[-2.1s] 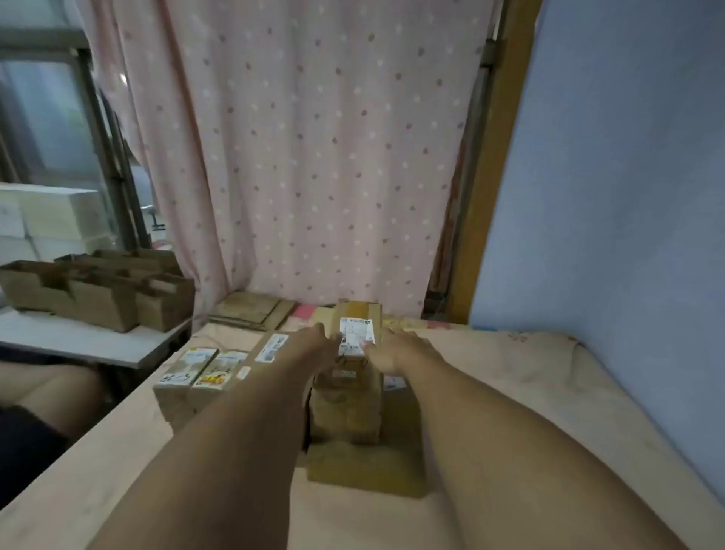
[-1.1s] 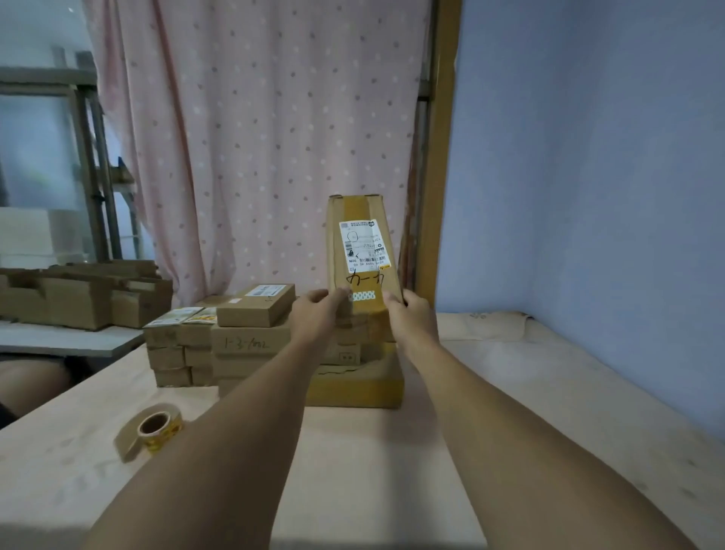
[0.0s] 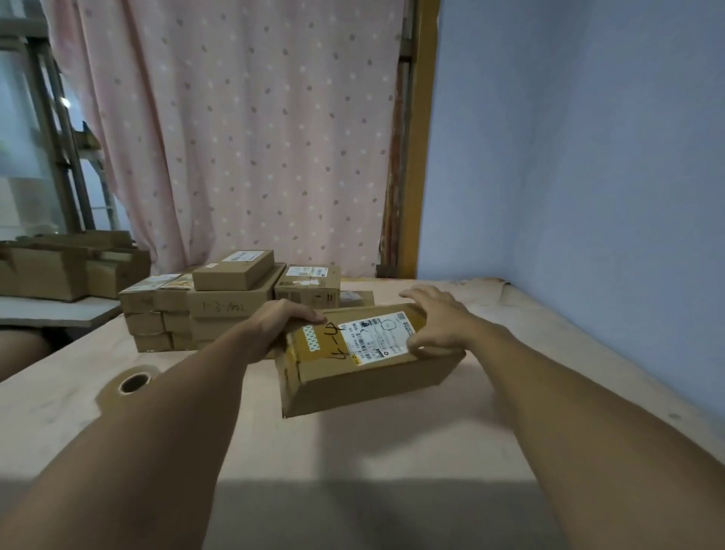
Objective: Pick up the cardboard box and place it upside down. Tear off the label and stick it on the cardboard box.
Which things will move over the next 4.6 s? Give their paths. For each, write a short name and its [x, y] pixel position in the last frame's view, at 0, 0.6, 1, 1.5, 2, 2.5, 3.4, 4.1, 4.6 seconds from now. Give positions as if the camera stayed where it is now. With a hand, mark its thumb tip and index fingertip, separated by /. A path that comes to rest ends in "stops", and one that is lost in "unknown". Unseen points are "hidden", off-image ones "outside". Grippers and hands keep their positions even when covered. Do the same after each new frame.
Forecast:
long cardboard box with white label: [368, 357] [347, 400] [343, 394] [334, 396] stops
roll of yellow stickers: [135, 387] [135, 387] [135, 387] [135, 387] [150, 387] [234, 304] [320, 281] [321, 286] [311, 291]
yellow and red sticker: hidden hidden hidden hidden hidden hidden hidden [327, 274] [327, 292]
left hand: [324, 323]/[320, 326] [299, 351]/[284, 355] [276, 345]/[261, 362] [189, 358]/[183, 369] [145, 385]/[143, 391] [235, 315]/[229, 307] [328, 277]/[329, 280] [322, 285]/[325, 287] [321, 300]/[321, 293]
right hand: [407, 347]/[400, 295] [356, 377]/[360, 348] [342, 365]/[350, 345] [312, 346]/[306, 338] [275, 333]/[267, 337] [261, 297]/[260, 300] [331, 282]/[339, 278] [329, 292]/[342, 279] [319, 294]/[323, 280]

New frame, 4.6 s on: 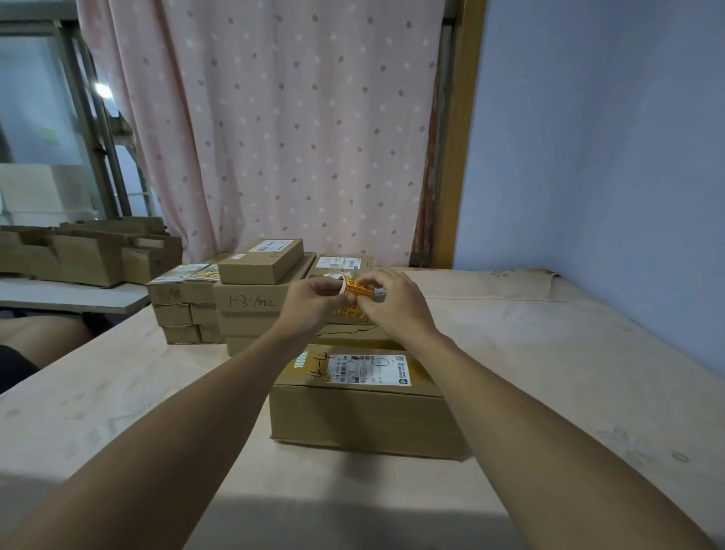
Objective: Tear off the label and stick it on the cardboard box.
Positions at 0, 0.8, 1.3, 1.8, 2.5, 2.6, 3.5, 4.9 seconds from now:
roll of yellow stickers: [346, 294] [309, 302] [242, 368] [252, 393] [232, 387] stops
yellow and red sticker: [362, 290] [352, 277] [340, 311] [366, 333] [381, 351] [376, 353] [419, 353] [426, 368]
left hand: [356, 301]/[356, 292] [309, 300]/[308, 291] [238, 354]/[235, 366] [247, 378]/[239, 390] [359, 321]/[356, 333] [377, 330]/[372, 340] [406, 349]/[402, 343] [421, 367]/[416, 353]
right hand: [354, 293]/[357, 277] [360, 273]/[360, 274] [344, 298]/[346, 300] [369, 326]/[370, 318] [380, 343]/[370, 320] [377, 345]/[374, 317] [423, 344]/[421, 342] [418, 361]/[433, 356]

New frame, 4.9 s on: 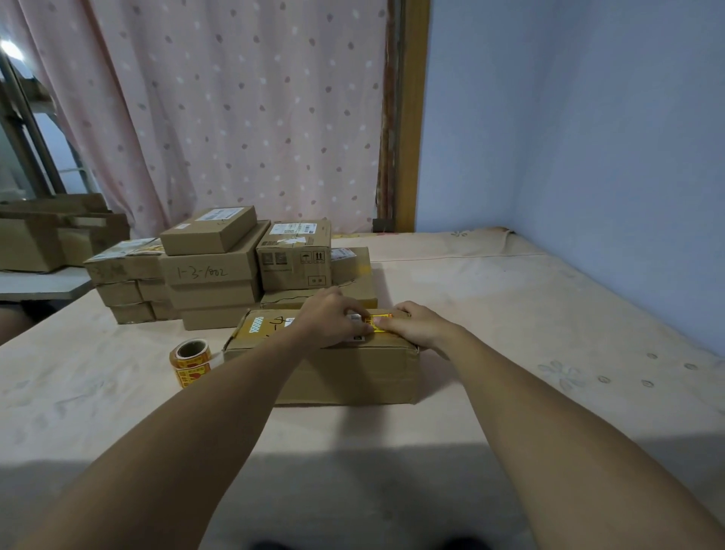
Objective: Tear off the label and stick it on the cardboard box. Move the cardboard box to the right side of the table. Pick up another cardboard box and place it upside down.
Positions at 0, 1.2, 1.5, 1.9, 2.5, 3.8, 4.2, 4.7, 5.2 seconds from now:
long cardboard box with white label: [336, 358] [340, 348] [375, 318] [459, 291] [550, 296] [587, 271] [587, 272] stops
yellow and red sticker: [381, 322] [393, 324] [433, 305] [521, 296] [588, 292] [623, 265] stops
left hand: [374, 321]/[370, 309] [253, 317]/[243, 329] [319, 294]/[284, 301] [492, 298]/[463, 304] [581, 305]/[565, 308] [614, 269]/[600, 279] [604, 271]/[588, 282] [538, 253]/[516, 247] [331, 220]/[315, 218]
right hand: [372, 316]/[388, 312] [399, 330]/[409, 311] [438, 313]/[454, 293] [523, 302]/[546, 303] [603, 294]/[624, 301] [596, 288]/[645, 286] [603, 296]/[642, 296] [570, 256]/[587, 252] [388, 212]/[402, 214]

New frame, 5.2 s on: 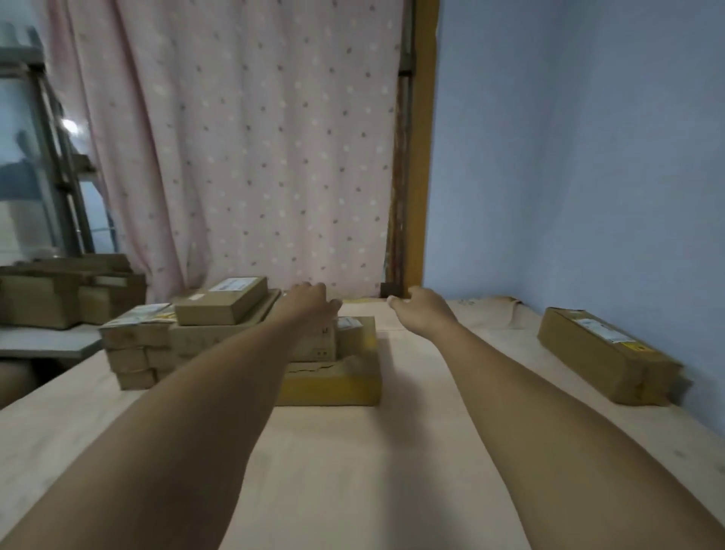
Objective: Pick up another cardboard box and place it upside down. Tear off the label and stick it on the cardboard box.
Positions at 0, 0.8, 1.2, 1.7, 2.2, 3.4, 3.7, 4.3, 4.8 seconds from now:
small printed cardboard box: [314, 340] [308, 314] [326, 326] [336, 329] [344, 356] [347, 450] [344, 441] stops
left hand: [338, 299]/[323, 294] [313, 321]/[308, 327] [303, 310]/[301, 306] [310, 316]/[303, 318] [320, 343]/[310, 347] [280, 422]/[281, 430] [170, 430]/[178, 427] [154, 447]/[184, 419] [188, 431]/[180, 432]
right hand: [392, 293]/[407, 293] [317, 319]/[340, 314] [352, 313]/[357, 319] [362, 317]/[366, 333] [375, 337]/[381, 342] [370, 407]/[381, 400] [297, 392]/[297, 387] [204, 441]/[209, 428] [199, 429]/[224, 381]

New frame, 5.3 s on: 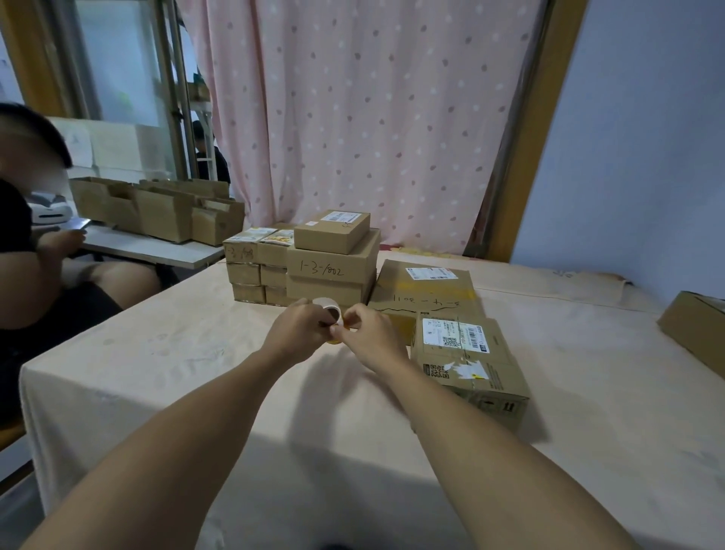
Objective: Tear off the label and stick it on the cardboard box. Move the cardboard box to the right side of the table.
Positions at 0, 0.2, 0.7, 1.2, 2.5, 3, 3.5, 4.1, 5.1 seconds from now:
roll of yellow stickers: [327, 318] [337, 319] [323, 336] [322, 364] [317, 353] stops
small printed cardboard box: [470, 369] [470, 369] [470, 369] [470, 369] [470, 369] [470, 369] [470, 369] [485, 380] outside
yellow and red sticker: hidden hidden [367, 303] [425, 305] [488, 360] [490, 361] [488, 363] [511, 355] outside
left hand: [336, 332]/[331, 332] [344, 332]/[343, 328] [316, 337]/[314, 338] [342, 368]/[319, 362] [480, 354]/[474, 342] [477, 356]/[471, 342] [472, 360]/[469, 350] [449, 342]/[441, 358] outside
right hand: [330, 325]/[341, 321] [350, 317]/[354, 320] [382, 302]/[376, 304] [435, 300]/[436, 294] [482, 352]/[488, 339] [501, 353]/[500, 348] [500, 357]/[496, 347] [528, 366]/[530, 380] outside

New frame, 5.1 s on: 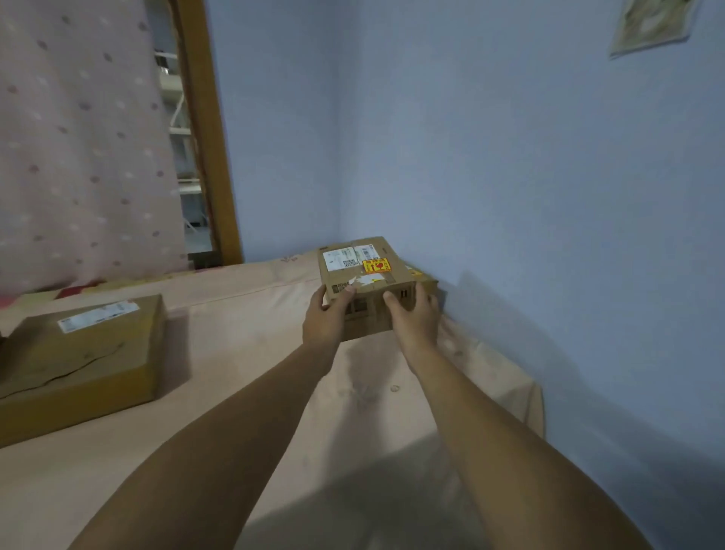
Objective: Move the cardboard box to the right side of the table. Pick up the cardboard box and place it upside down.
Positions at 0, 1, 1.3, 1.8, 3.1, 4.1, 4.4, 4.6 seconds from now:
small printed cardboard box: [367, 284] [408, 249] [405, 249] stops
yellow and red sticker: [376, 265] [418, 236] [416, 233] [415, 231] hidden hidden hidden hidden
wide flat cardboard box with yellow tape: [77, 363] [77, 363] [77, 363] [77, 363] [122, 355] [171, 377] [174, 385] [173, 386]
left hand: [354, 283]/[335, 280] [405, 271]/[403, 255] [403, 275]/[398, 261] [387, 275]/[379, 264] outside outside outside outside
right hand: [386, 293]/[408, 280] [424, 256]/[445, 247] [416, 263]/[444, 249] [413, 274]/[426, 261] [88, 384]/[111, 360] [158, 386]/[195, 380] [143, 395]/[185, 393] [144, 387]/[189, 364]

